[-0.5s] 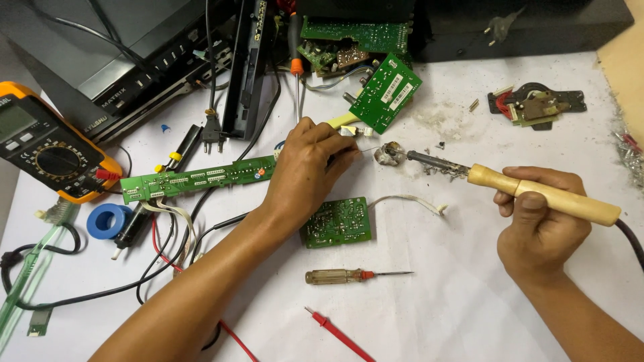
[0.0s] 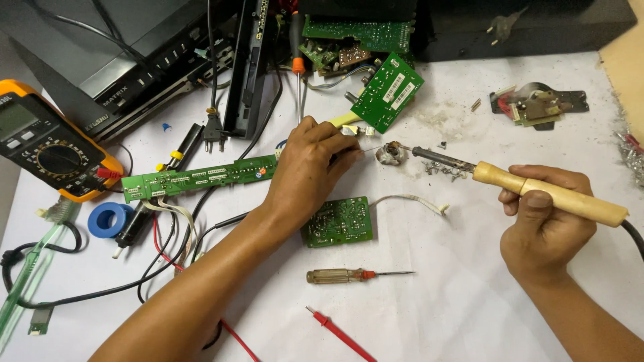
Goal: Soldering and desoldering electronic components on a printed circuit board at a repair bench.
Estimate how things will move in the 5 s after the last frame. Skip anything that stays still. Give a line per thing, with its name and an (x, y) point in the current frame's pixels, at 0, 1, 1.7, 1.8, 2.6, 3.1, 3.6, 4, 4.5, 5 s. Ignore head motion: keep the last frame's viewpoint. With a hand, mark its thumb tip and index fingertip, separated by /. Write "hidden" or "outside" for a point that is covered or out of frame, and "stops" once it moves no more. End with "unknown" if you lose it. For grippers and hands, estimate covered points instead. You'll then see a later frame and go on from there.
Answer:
wooden-handled soldering iron: (503, 179) (518, 169) (527, 189) (525, 195) (480, 240) (478, 239) (468, 240) stops
thin piece of solder wire: (370, 149) (371, 145) (321, 201) (315, 213) (309, 227) (313, 231) stops
left hand: (360, 152)/(358, 147) (357, 150)/(355, 143) (301, 212)/(298, 201) (301, 221)/(297, 211) (294, 235)/(297, 226) (299, 238)/(299, 227) stops
right hand: (540, 191)/(531, 175) (567, 169)/(538, 162) (601, 189)/(549, 185) (596, 208)/(551, 188) (526, 247)/(516, 239) (523, 241)/(514, 233) (509, 238)/(498, 234) stops

